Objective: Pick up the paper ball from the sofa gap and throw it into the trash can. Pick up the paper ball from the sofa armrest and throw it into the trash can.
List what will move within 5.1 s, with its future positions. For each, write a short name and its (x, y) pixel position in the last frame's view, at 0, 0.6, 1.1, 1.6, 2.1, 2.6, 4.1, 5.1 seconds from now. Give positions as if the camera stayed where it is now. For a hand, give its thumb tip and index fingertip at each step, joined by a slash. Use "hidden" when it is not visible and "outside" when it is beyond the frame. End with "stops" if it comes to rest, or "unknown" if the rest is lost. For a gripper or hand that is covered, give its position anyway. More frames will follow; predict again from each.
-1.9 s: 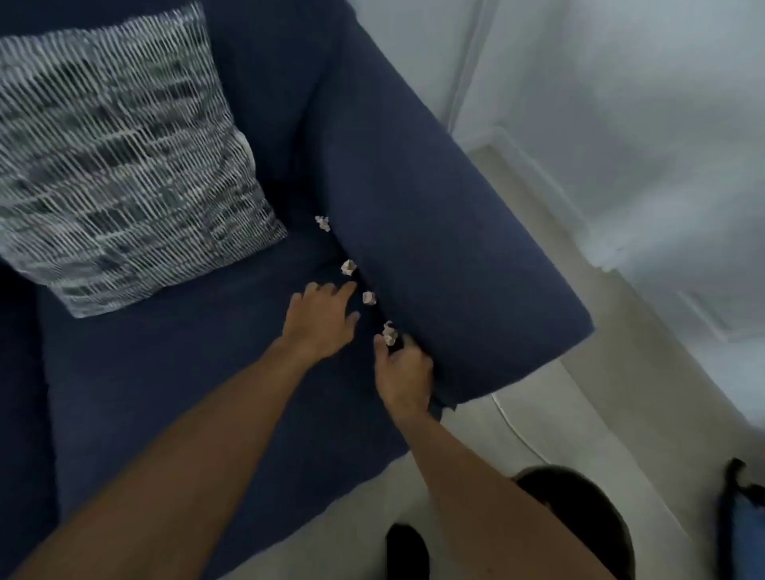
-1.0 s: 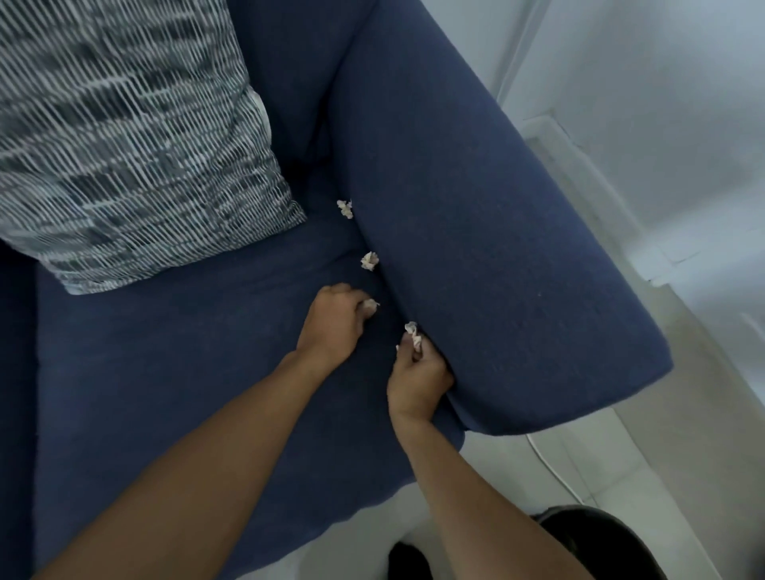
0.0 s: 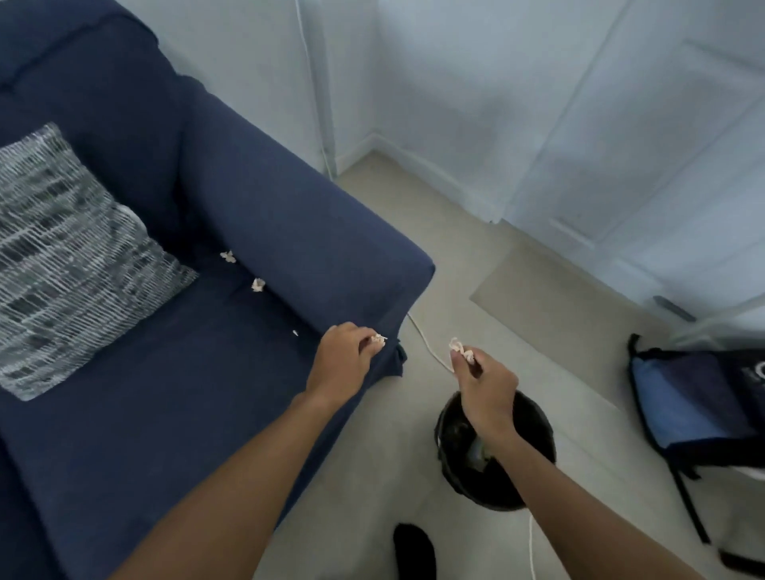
crumpled white paper ball: (461, 350) (547, 443) (510, 452) stops
crumpled white paper ball: (378, 340) (488, 419) (489, 434) (474, 436) (461, 438) stops
left hand: (378, 341)/(375, 340) (517, 422)/(514, 419) (538, 449)/(526, 403) (537, 439)/(514, 384) (481, 375)/(457, 316) (229, 292)/(180, 221) (221, 391)/(196, 357) (231, 380)/(206, 347)
right hand: (456, 352)/(456, 371) (564, 443)/(564, 445) (581, 451)/(606, 438) (581, 448)/(602, 428) (543, 382)/(568, 350) (340, 263)/(382, 207) (291, 343)/(304, 342) (312, 334)/(311, 341)

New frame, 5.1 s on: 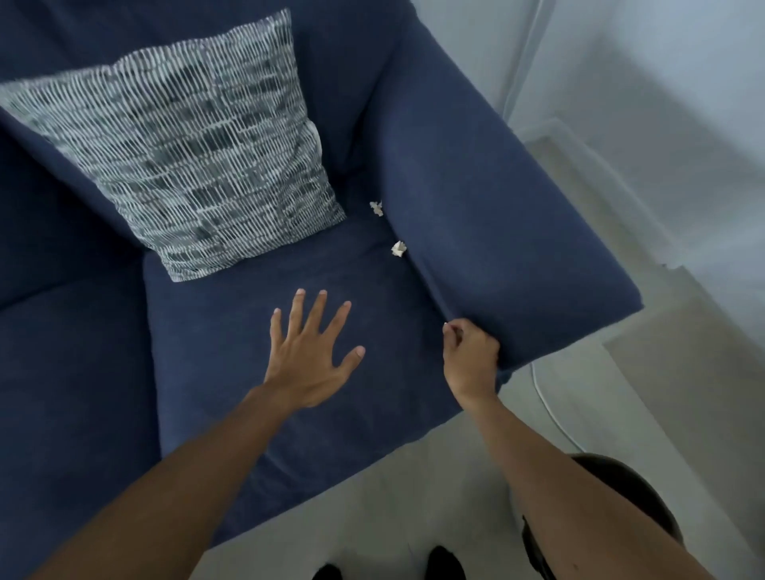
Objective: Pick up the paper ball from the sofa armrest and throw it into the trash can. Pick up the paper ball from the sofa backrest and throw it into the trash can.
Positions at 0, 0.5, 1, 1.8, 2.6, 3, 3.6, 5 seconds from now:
tiny white paper scrap: (447, 324) (564, 419) outside hidden hidden hidden hidden hidden
left hand: (361, 346)/(344, 299) (466, 392)/(455, 329) (608, 530)/(603, 454) (648, 552)/(653, 482) (596, 435)/(588, 352) (401, 283)/(390, 196) (261, 211)/(241, 145) (370, 217)/(371, 216)
right hand: (452, 327)/(446, 333) (567, 426)/(562, 429) outside outside (688, 488)/(754, 432) (507, 319)/(593, 234) (323, 224)/(387, 167) (390, 238)/(390, 241)

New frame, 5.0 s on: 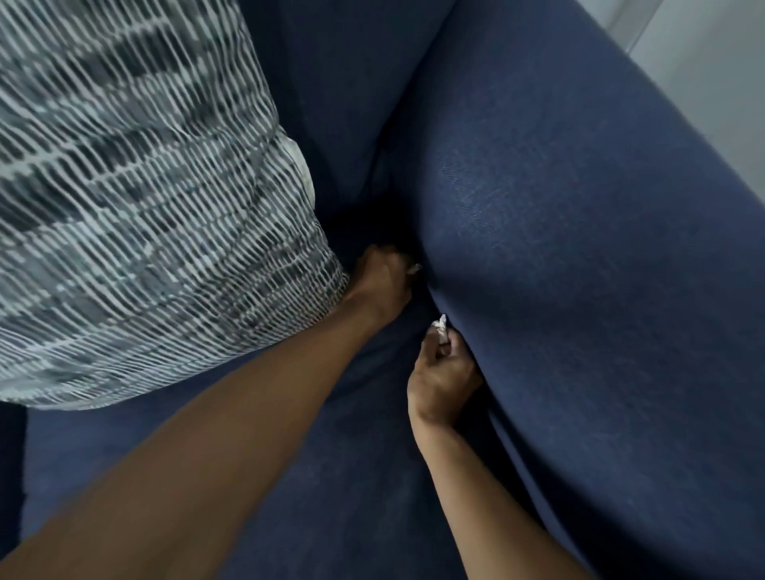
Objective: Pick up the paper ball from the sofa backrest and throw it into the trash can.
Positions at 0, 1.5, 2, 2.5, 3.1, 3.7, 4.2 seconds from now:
crumpled white paper ball: (441, 329) outside outside outside outside stops
crumpled white paper ball: (414, 269) outside outside outside outside outside outside

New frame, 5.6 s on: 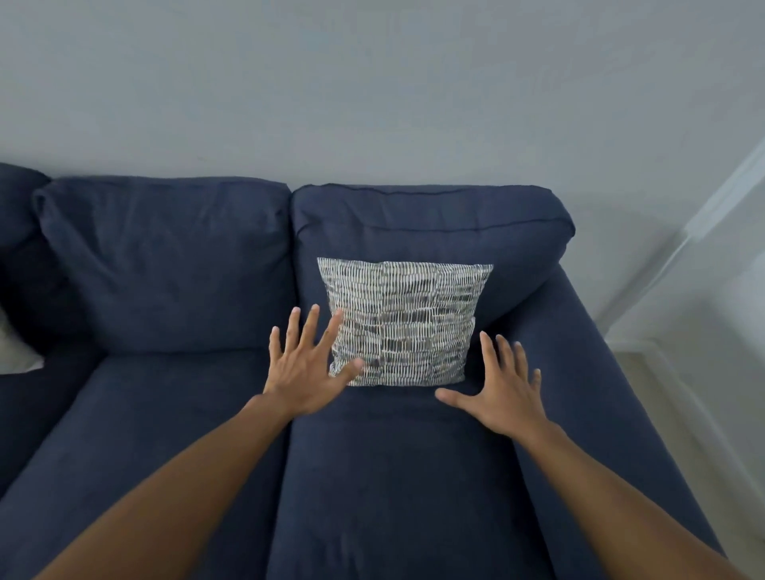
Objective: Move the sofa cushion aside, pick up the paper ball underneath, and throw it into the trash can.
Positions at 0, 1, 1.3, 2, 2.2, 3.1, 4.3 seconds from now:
black and white patterned cushion: (402, 321) (399, 318) (397, 338) (397, 485) (397, 505) (390, 501) (390, 501)
left hand: (361, 361)/(337, 309) (382, 322)/(342, 300) (378, 324)/(338, 305) (369, 449)/(327, 429) (367, 470)/(327, 447) (385, 423)/(360, 381) (370, 345)/(359, 352)
right hand: (439, 392)/(488, 331) (429, 336)/(462, 315) (434, 339)/(462, 320) (439, 467)/(466, 446) (439, 487)/(466, 467) (443, 429)/(470, 384) (423, 350)/(434, 354)

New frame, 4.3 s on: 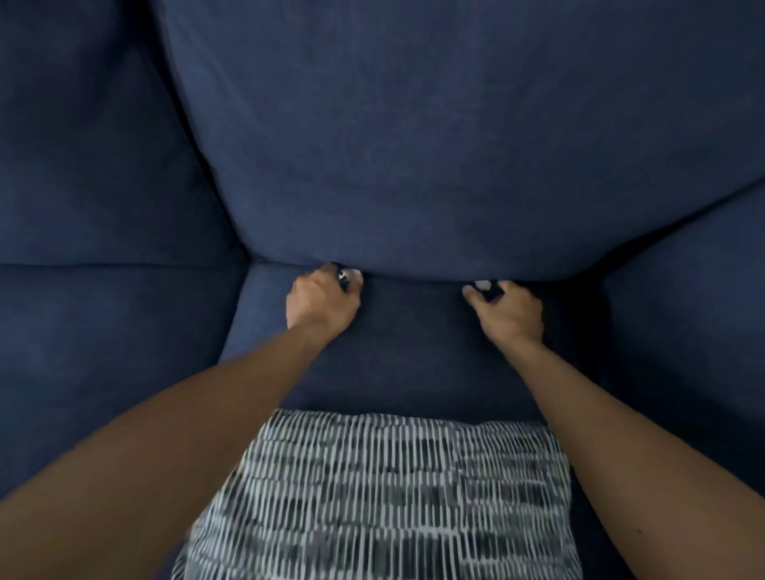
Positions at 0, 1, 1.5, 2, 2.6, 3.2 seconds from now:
crumpled white paper ball: (349, 276) (353, 275) (538, 531) hidden hidden outside
crumpled white paper ball: (483, 285) (570, 305) outside hidden hidden outside
left hand: (358, 272)/(339, 282) (362, 274)/(340, 311) outside unknown
right hand: (463, 287)/(482, 293) (549, 300)/(548, 314) outside unknown

